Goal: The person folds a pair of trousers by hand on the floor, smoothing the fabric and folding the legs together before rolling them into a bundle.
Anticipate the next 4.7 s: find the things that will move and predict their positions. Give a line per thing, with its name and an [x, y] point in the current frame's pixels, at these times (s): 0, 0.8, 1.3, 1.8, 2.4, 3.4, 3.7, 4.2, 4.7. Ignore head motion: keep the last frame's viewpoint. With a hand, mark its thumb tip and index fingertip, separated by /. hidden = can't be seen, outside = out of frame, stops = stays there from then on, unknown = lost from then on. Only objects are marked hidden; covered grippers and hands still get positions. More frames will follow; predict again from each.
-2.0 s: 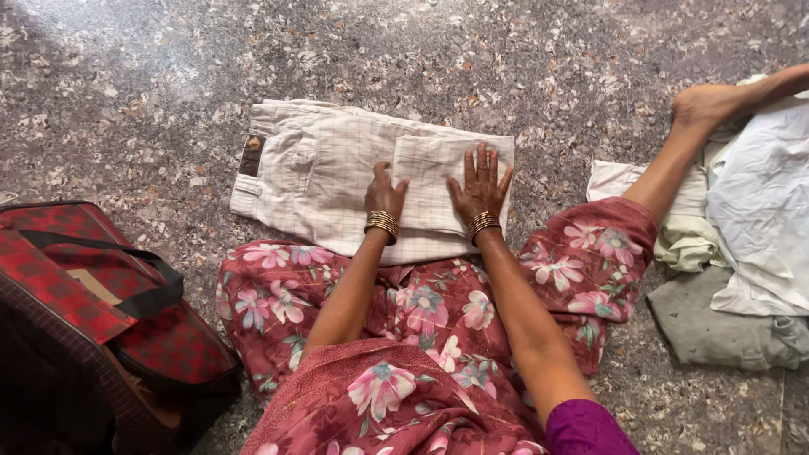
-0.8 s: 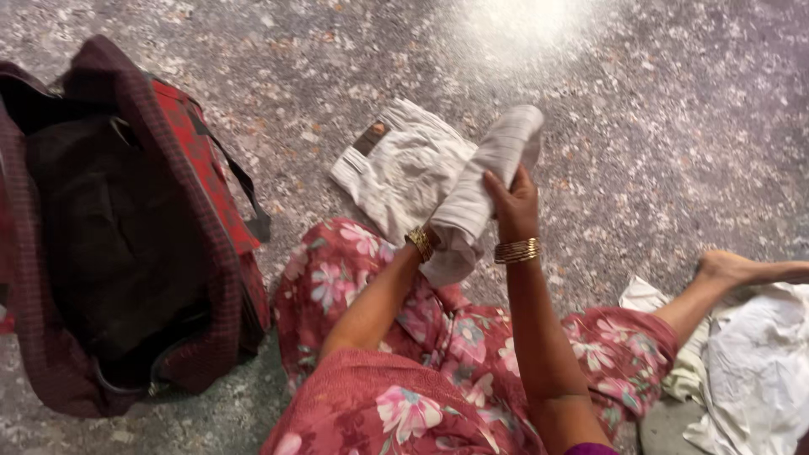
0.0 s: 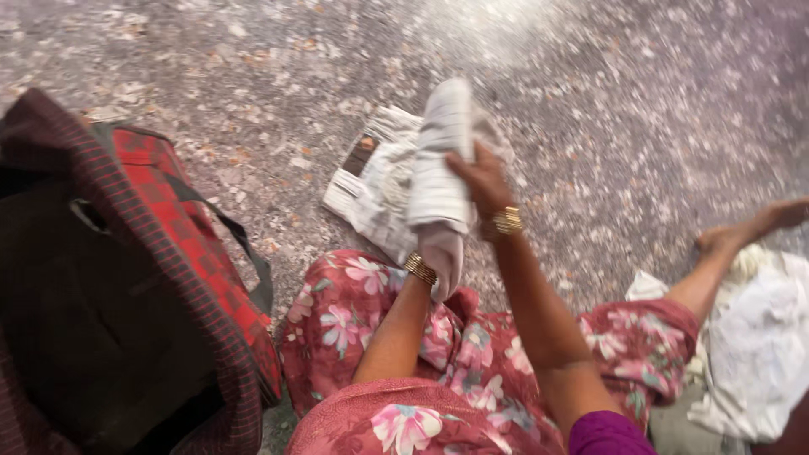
cream checked trousers: [423, 181] [490, 231] [479, 230] [484, 231] [484, 231] [493, 221] [471, 189] [441, 172] [448, 176]
left hand: [440, 214]/[435, 189] [478, 238]/[498, 243] [470, 236]/[481, 234] [515, 259]/[518, 231] [535, 252]/[535, 220] [518, 251]/[523, 226] [473, 214]/[473, 192] [401, 196]/[392, 186] [423, 206]/[401, 195]
right hand: [452, 160]/[452, 151] [509, 257]/[543, 237] [497, 237]/[515, 219] [567, 261]/[579, 245] [554, 248]/[573, 226] [585, 238]/[588, 216] [491, 155]/[494, 146] [434, 123]/[442, 113] [510, 192]/[525, 193]

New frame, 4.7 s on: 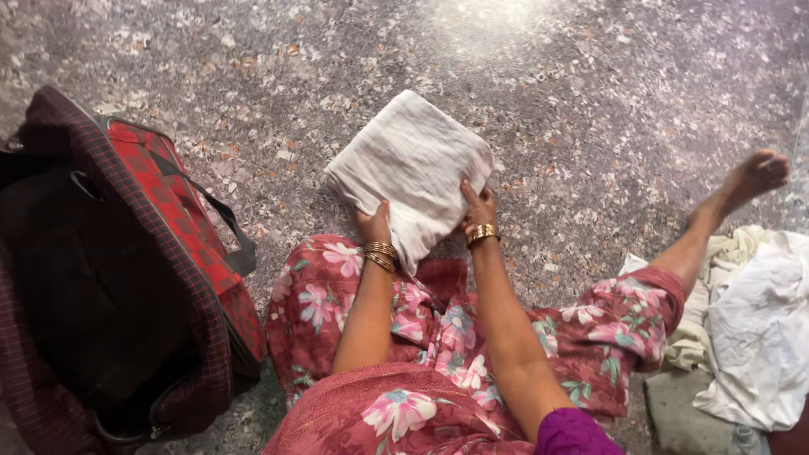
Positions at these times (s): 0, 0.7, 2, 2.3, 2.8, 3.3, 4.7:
cream checked trousers: [411, 171] [468, 203] [468, 203] [468, 203] [468, 203] [462, 203] [586, 198]
left hand: [387, 199]/[368, 191] [463, 201]/[456, 177] [469, 188]/[463, 163] [458, 185]/[450, 157] [451, 175]/[439, 146] [412, 182]/[388, 167] [459, 212]/[453, 199]
right hand: [465, 179]/[486, 182] [487, 190]/[495, 170] [467, 203]/[485, 181] [470, 224]/[501, 201] [462, 253]/[493, 233] [506, 228]/[516, 222] [549, 257]/[552, 222]

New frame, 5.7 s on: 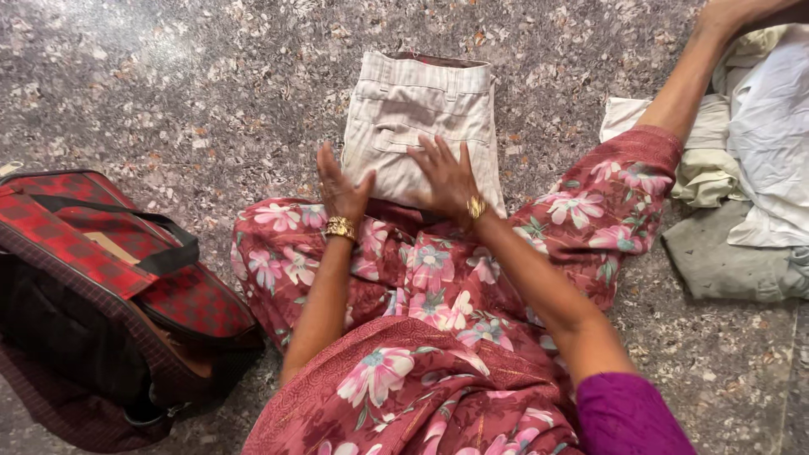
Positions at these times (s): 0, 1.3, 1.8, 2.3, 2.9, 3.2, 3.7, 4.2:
cream checked trousers: [422, 133] [463, 154] [445, 146] [431, 149] [431, 149] [431, 149] [429, 147] [434, 213]
left hand: [376, 175]/[332, 145] [403, 159]/[412, 150] [394, 129]/[391, 103] [436, 138]/[431, 109] [402, 138]/[393, 110] [392, 132]/[386, 104] [392, 129]/[381, 108] [407, 221]/[396, 190]
right hand: [405, 187]/[407, 150] [490, 141]/[484, 144] [465, 125]/[465, 119] [471, 107]/[473, 82] [413, 147]/[416, 118] [425, 140]/[428, 112] [458, 120]/[464, 93] [463, 216]/[462, 195]

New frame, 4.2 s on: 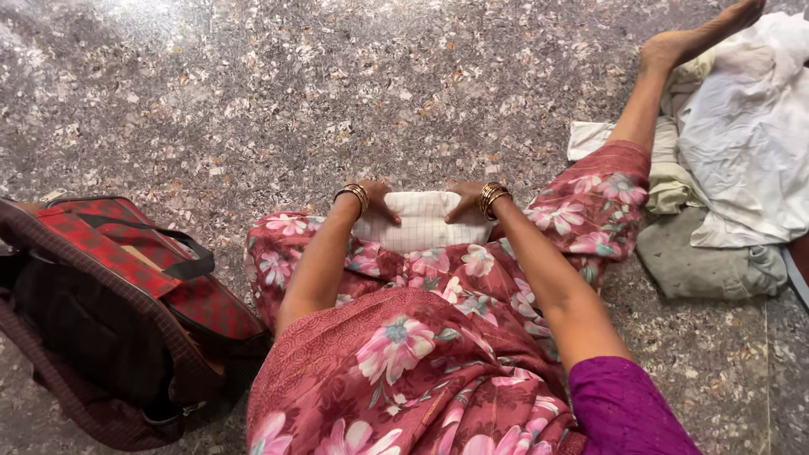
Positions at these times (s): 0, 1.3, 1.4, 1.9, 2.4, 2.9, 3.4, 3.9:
cream checked trousers: [423, 220] [437, 154] [437, 154] [437, 154] [437, 154] [428, 163] [418, 167] [413, 147]
left hand: [399, 226]/[388, 201] [444, 140]/[437, 116] [429, 147]/[421, 121] [389, 150]/[379, 126] [408, 141]/[396, 120] [405, 172]/[386, 129] [390, 181]/[376, 144] [391, 106]/[389, 74]
right hand: [451, 221]/[449, 203] [455, 134]/[462, 117] [444, 140]/[453, 118] [471, 137]/[481, 115] [429, 141]/[438, 119] [433, 168]/[443, 123] [437, 180]/[446, 147] [436, 135]/[448, 107]

